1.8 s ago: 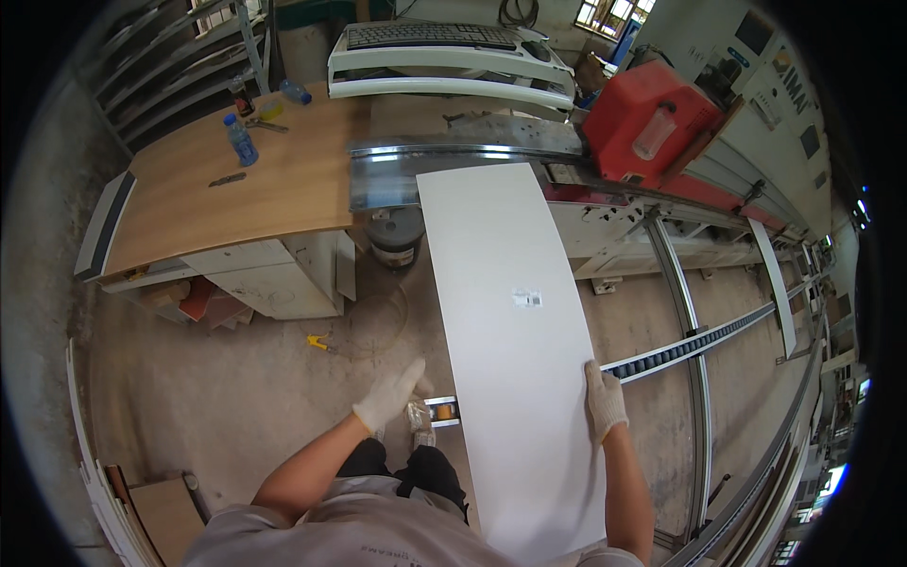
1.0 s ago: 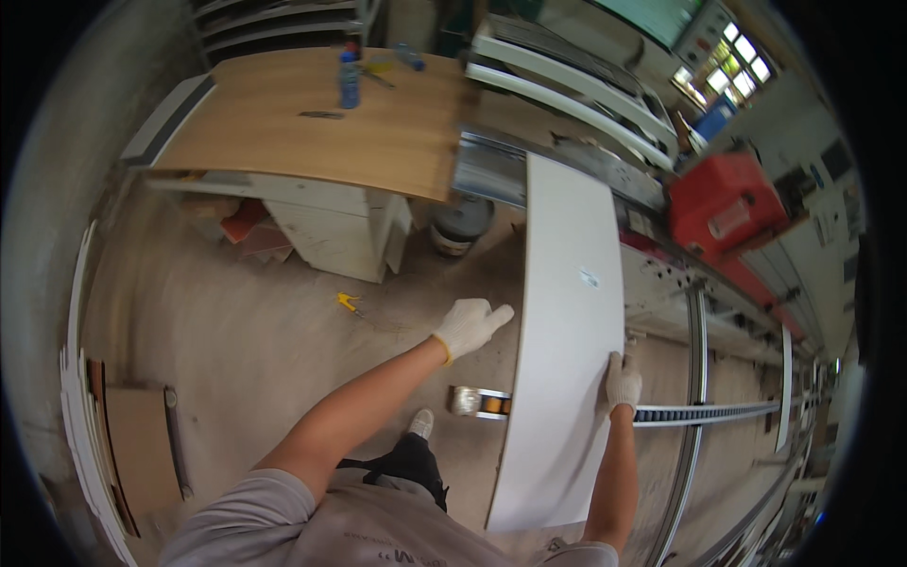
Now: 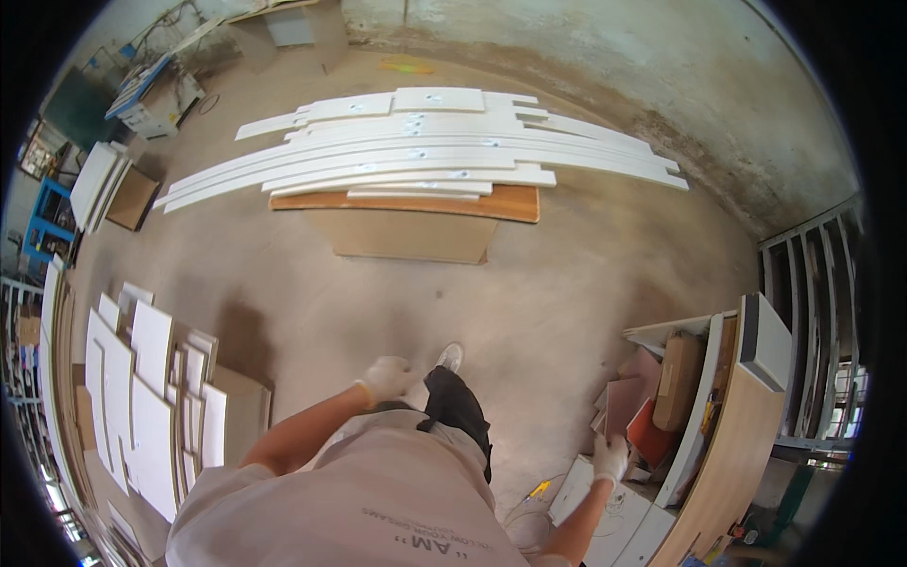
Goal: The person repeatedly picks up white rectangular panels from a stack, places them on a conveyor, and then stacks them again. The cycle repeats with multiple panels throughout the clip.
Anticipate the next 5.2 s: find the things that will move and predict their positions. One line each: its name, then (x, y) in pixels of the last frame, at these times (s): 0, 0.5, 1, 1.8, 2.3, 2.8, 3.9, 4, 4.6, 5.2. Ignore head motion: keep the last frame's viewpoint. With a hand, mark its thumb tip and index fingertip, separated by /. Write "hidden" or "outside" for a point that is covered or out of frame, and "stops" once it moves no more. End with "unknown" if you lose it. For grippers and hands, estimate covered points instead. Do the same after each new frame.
small white panel: (439, 99) (439, 99) (413, 105) (429, 135) (452, 129) stops
small white panel: (347, 106) (347, 106) (347, 106) (339, 120) (351, 145) stops
left hand: (421, 374)/(407, 382) (359, 234)/(353, 254) (352, 173)/(341, 190) (348, 150)/(347, 127) (368, 180)/(368, 156) (354, 215)/(353, 222) (394, 184)/(394, 204) (398, 182)/(396, 202) (415, 194)/(407, 210) (444, 175)/(435, 189)
right hand: (598, 438)/(609, 439) (516, 247)/(531, 230) (443, 133)/(451, 101) (477, 172)/(462, 133) (485, 162)/(477, 136) (462, 210)/(457, 188) (467, 125)/(454, 103) (466, 124)/(451, 103) (469, 126)/(442, 101) (467, 129)/(442, 106)

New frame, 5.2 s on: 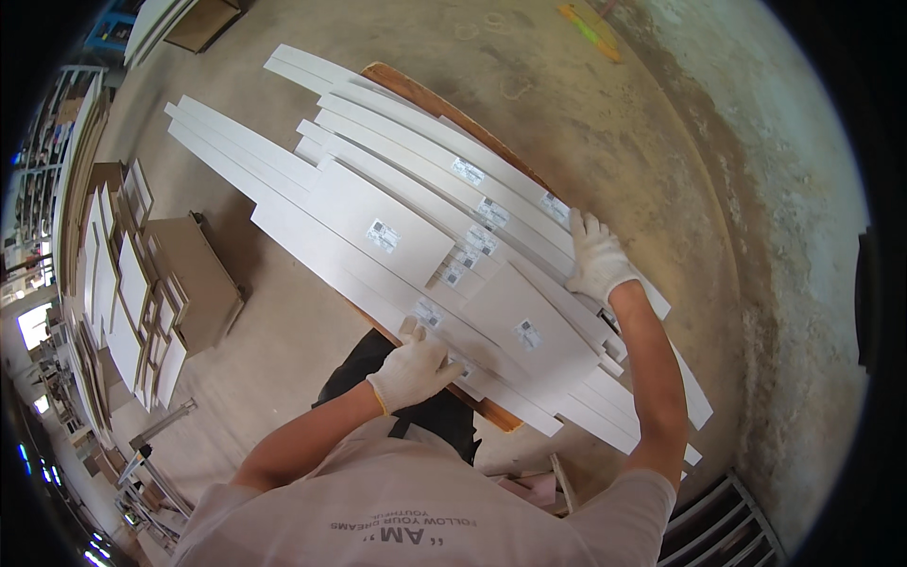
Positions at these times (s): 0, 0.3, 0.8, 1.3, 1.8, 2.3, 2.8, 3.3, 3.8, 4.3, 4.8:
narrow white strip: (485, 208) (488, 208) (363, 309) (189, 472) (237, 565) outside outside (252, 565) outside (242, 566) outside
narrow white strip: (556, 208) (566, 211) (472, 315) (181, 471) (215, 561) outside outside stops
narrow white strip: (472, 174) (471, 172) (341, 286) (169, 470) outside outside (241, 566) outside stops
left hand: (458, 366)/(436, 368) (498, 270)/(499, 280) (421, 324)/(444, 299) (189, 504)/(181, 480) outside outside outside outside outside outside outside
right hand: (574, 280)/(579, 213) (580, 291)/(595, 215) (488, 418)/(515, 344) (254, 495)/(196, 477) (235, 557)/(208, 551) outside outside outside (232, 564)/outside (225, 565)/(228, 566) outside

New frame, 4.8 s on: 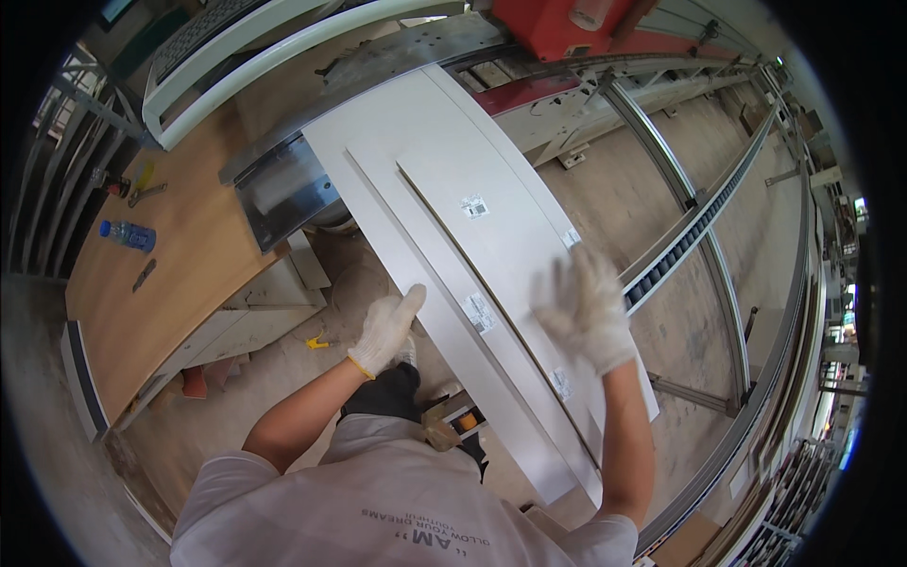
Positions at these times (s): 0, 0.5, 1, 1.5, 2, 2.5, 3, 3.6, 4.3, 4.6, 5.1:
large white panel: (489, 269) (486, 261) (457, 244) (450, 242) (447, 247) (438, 228) (438, 228) (438, 228) (424, 220) (427, 218) (428, 235)
narrow white strip: (571, 244) (571, 244) (571, 244) (571, 244) (571, 244) (571, 244) (539, 239) (530, 227) (530, 234) stops
narrow white strip: (479, 313) (488, 309) (568, 213) (560, 209) (556, 213) (556, 213) (549, 213) (540, 198) (541, 206) stops
narrow white strip: (510, 315) (514, 314) (591, 212) (583, 207) (559, 187) (583, 223) (573, 212) (565, 202) (564, 202) (562, 192) (563, 194)
left hand: (419, 287)/(405, 322) (420, 284)/(404, 314) (388, 235)/(387, 269) (363, 229)/(372, 247) (364, 234)/(373, 250) (446, 180)/(442, 161) (504, 163)/(493, 145) (501, 150)/(472, 120) (489, 142)/(461, 106) (480, 140)/(458, 116) (373, 251)/(379, 259)
right hand: (539, 319)/(571, 255) (511, 353)/(544, 305) (577, 260)/(599, 214) (575, 224)/(580, 193) (549, 185)/(551, 166) (569, 186)/(574, 196) (550, 175)/(543, 170) (537, 161)/(535, 164) (528, 148)/(529, 157) (530, 150)/(532, 159) (535, 148)/(536, 155)

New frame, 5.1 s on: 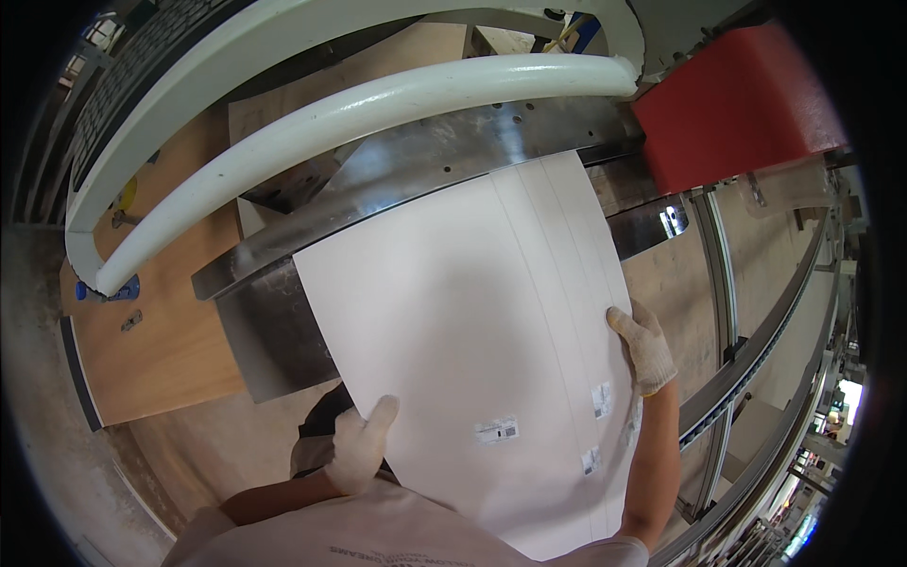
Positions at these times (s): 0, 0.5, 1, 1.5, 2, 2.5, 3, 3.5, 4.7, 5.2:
large white panel: (453, 369) (457, 367) (465, 365) (458, 392) (464, 384) (457, 373) (453, 374) (452, 366) (465, 352) (520, 328)
narrow white strip: (574, 376) (586, 384) (590, 374) (585, 393) (589, 386) (581, 377) (579, 375) (579, 372) (593, 360) (633, 353)
narrow white strip: (597, 371) (606, 377) (609, 370) (604, 386) (606, 375) (599, 370) (600, 368) (602, 365) (613, 357) (648, 353)
narrow white strip: (619, 369) (630, 379) (636, 371) (633, 383) (635, 369) (628, 361) (629, 358) (629, 356) (641, 347) (675, 342)
left hand: (388, 411)/(393, 406) (384, 397)/(394, 395) (393, 394)/(393, 380) (573, 333)/(566, 278) (554, 316)/(565, 274) (548, 291)/(552, 242) (558, 297)/(546, 245) (380, 426)/(372, 426) (406, 401)/(415, 405) (453, 346)/(450, 336)
right hand: (611, 310)/(605, 296) (609, 302)/(605, 288) (598, 327)/(605, 283) (598, 322)/(598, 287) (612, 319)/(605, 296) (600, 307)/(598, 283) (595, 295)/(593, 280) (601, 294)/(601, 282) (602, 292)/(609, 265) (639, 267)/(634, 246)

